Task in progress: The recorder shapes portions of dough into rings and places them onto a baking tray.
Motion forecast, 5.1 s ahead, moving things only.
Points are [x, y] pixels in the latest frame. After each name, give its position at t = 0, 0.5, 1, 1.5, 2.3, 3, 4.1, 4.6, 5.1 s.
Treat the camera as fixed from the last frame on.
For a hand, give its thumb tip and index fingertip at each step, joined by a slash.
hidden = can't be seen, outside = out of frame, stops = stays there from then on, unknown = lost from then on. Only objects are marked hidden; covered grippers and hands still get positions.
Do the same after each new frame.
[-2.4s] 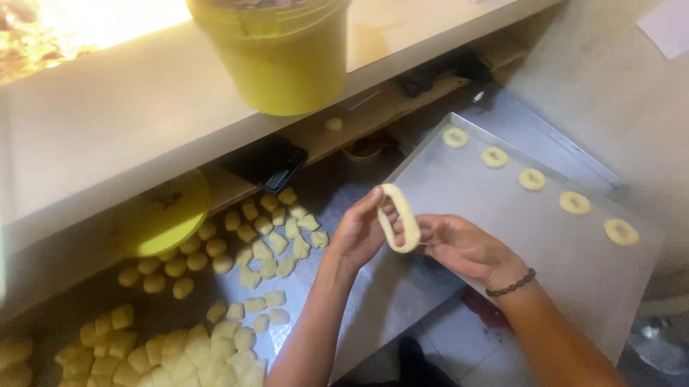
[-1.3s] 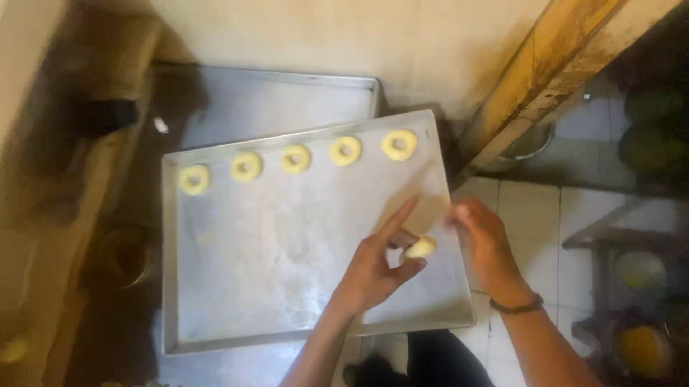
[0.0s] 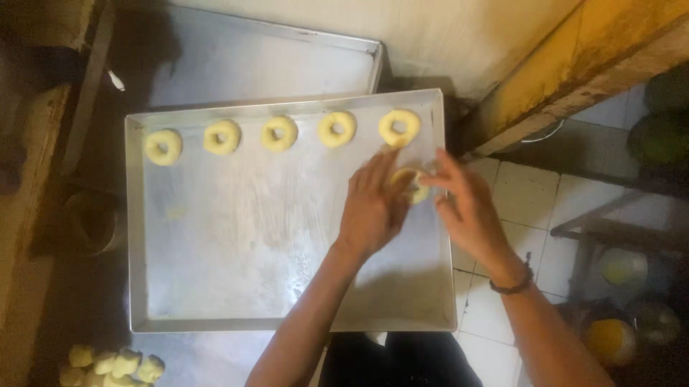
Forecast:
left hand: [404, 199]/[406, 165] [293, 293]/[277, 270] outside outside outside outside outside outside outside
right hand: [439, 187]/[445, 150] [400, 208]/[398, 168] outside outside outside outside outside outside outside

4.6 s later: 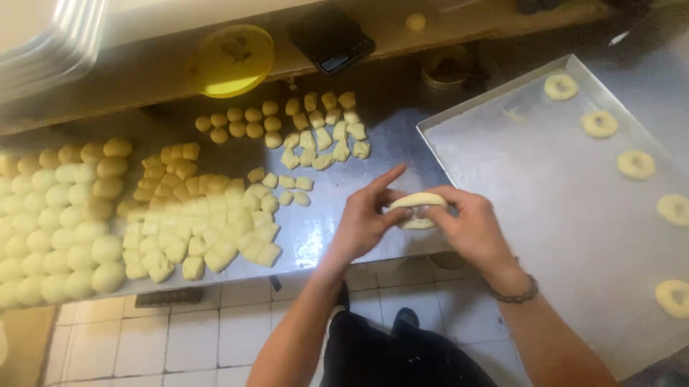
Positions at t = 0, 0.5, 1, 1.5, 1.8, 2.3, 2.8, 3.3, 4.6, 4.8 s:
pale dough portion: [418, 211] [412, 207] [451, 197] [449, 199] [458, 195] [459, 205] [452, 187] [471, 198] [608, 244] [612, 249]
left hand: [409, 218]/[394, 164] [410, 205]/[409, 201] [437, 212]/[448, 164] [446, 199]/[445, 197] [443, 203]/[447, 184] [456, 199]/[459, 140] [440, 178]/[453, 128] [471, 180]/[475, 178] [615, 234]/[631, 203] [614, 223]/[647, 191]
right hand: [426, 211]/[417, 200] [434, 216]/[424, 195] [468, 193]/[464, 172] [473, 197]/[451, 196] [481, 196]/[460, 198] [475, 202]/[465, 175] [459, 195]/[446, 173] [477, 197]/[466, 188] outside/[673, 221] outside

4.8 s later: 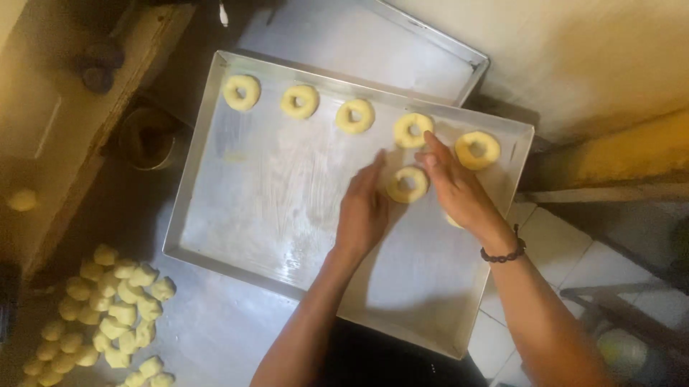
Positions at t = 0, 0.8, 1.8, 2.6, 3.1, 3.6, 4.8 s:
pale dough portion: [86, 356] [86, 356] [86, 356] [92, 370] outside outside outside
left hand: [379, 197]/[375, 151] [358, 228]/[349, 184] outside outside outside outside outside
right hand: [429, 158]/[425, 138] [452, 179]/[452, 156] outside [89, 362]/[99, 346] outside outside outside/[146, 372]

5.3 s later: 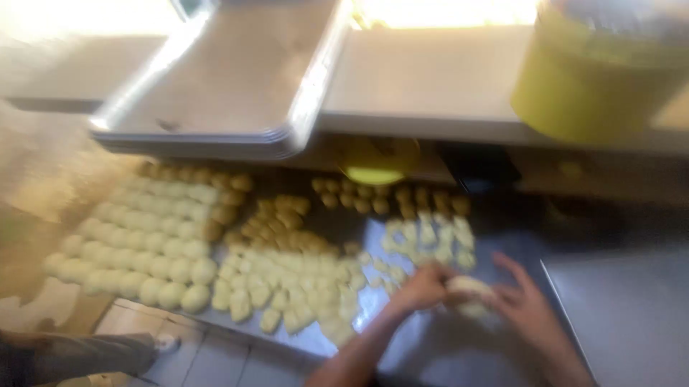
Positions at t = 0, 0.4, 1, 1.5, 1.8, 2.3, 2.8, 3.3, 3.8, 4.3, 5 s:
pale dough portion: [469, 293] [469, 275] [470, 279] [475, 286] [475, 285] [469, 282] [518, 291] [552, 299] [553, 295] [570, 326] [583, 372]
left hand: [470, 302]/[466, 292] [461, 288]/[458, 265] [467, 288]/[474, 260] [465, 297]/[467, 268] [464, 284]/[469, 235] [468, 277]/[469, 276] [495, 302]/[517, 272] [529, 303]/[550, 254] [546, 281]/[554, 278] [578, 318]/[593, 319] [577, 367]/[592, 346]
right hand: [482, 296]/[492, 263] [481, 276]/[470, 265] [478, 299]/[481, 250] [481, 289]/[489, 250] [489, 287]/[498, 244] [489, 294]/[481, 272] [528, 288]/[531, 254] [554, 295]/[545, 289] [585, 304]/[557, 291] [608, 335]/[591, 313] [593, 363]/[576, 356]

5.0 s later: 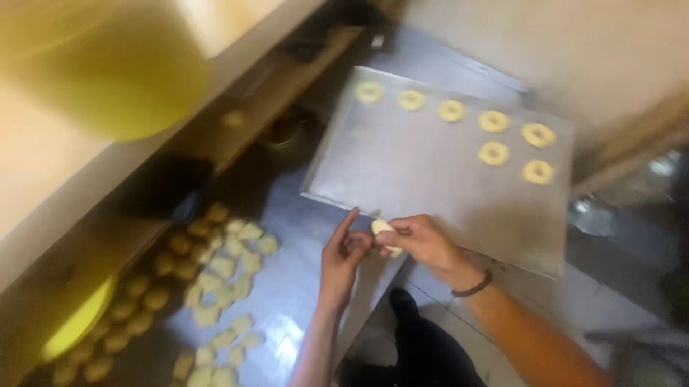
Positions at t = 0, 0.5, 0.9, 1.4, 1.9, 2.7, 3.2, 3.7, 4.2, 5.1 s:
pale dough portion: [386, 236] [440, 190] [444, 147] stops
pale dough portion: [116, 340] [116, 340] [116, 340] [116, 340] [116, 340] [116, 340] [116, 340] [116, 340] [158, 329] [252, 306]
left hand: [380, 245]/[373, 221] [444, 185]/[440, 135] [442, 142]/[432, 119] [436, 139]/[433, 108] [426, 131]/[433, 98] [401, 154]/[394, 131] [294, 319]/[288, 304] outside outside [246, 319]/[204, 291]
right hand: [380, 237]/[373, 240] [458, 149]/[449, 161] [467, 106]/[452, 113] [471, 104]/[460, 107] [469, 113]/[466, 99] [471, 133]/[472, 112] [294, 259]/[284, 247] [163, 336]/[143, 320] [158, 322]/[154, 307] [243, 309]/[252, 314]

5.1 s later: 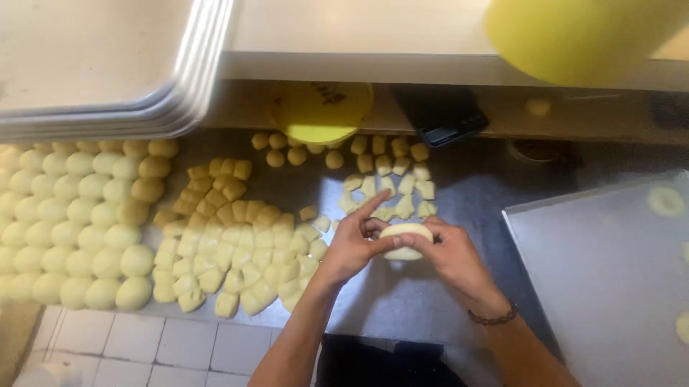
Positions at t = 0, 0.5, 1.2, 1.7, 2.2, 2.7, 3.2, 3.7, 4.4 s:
pale dough portion: [406, 241] [430, 236] [428, 230] [450, 232] [449, 233] [475, 234] [497, 250] [499, 233] [490, 242]
left hand: [403, 247]/[394, 195] [430, 249]/[424, 197] [430, 231]/[429, 225] [440, 244]/[447, 190] [439, 236]/[440, 221] [465, 259]/[482, 224] [494, 261]/[510, 205] [504, 235]/[506, 232] [485, 216]/[492, 219]
right hand: [406, 238]/[400, 245] [431, 242]/[429, 232] [446, 247]/[431, 223] [462, 234]/[458, 226] [473, 240]/[455, 232] [489, 239]/[497, 193] [506, 252]/[489, 245] [523, 252]/[504, 232] [512, 256]/[495, 237]

